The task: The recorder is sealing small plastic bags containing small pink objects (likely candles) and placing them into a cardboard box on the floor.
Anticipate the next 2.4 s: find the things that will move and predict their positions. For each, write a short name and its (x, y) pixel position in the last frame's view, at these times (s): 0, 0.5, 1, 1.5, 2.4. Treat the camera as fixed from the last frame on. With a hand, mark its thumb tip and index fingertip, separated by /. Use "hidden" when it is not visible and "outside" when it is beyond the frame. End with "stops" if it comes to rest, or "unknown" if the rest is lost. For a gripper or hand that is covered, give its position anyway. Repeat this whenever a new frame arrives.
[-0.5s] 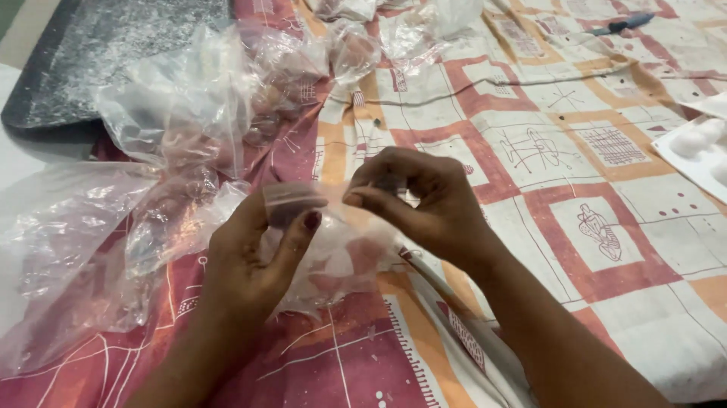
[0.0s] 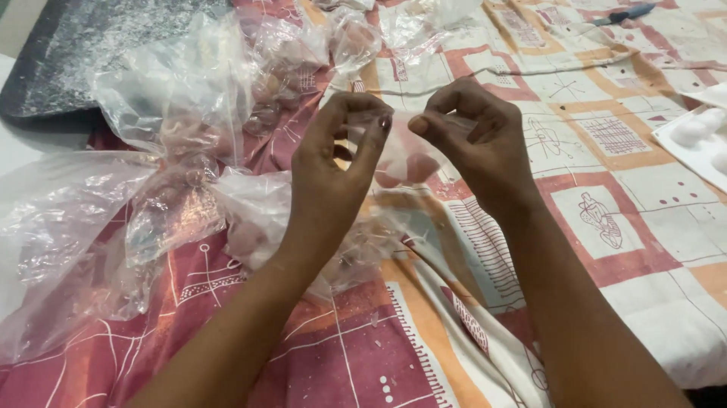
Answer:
small clear plastic bag with pink candles: (403, 153) (401, 156) (393, 157) (383, 160) (358, 171)
left hand: (386, 125)/(380, 112) (392, 144)/(371, 108) (371, 134)/(372, 113) (356, 138)/(365, 124) (329, 162)/(336, 149)
right hand: (416, 124)/(430, 124) (424, 119)/(428, 119) (413, 130)/(398, 121) (418, 142)/(404, 139) (379, 161)/(367, 141)

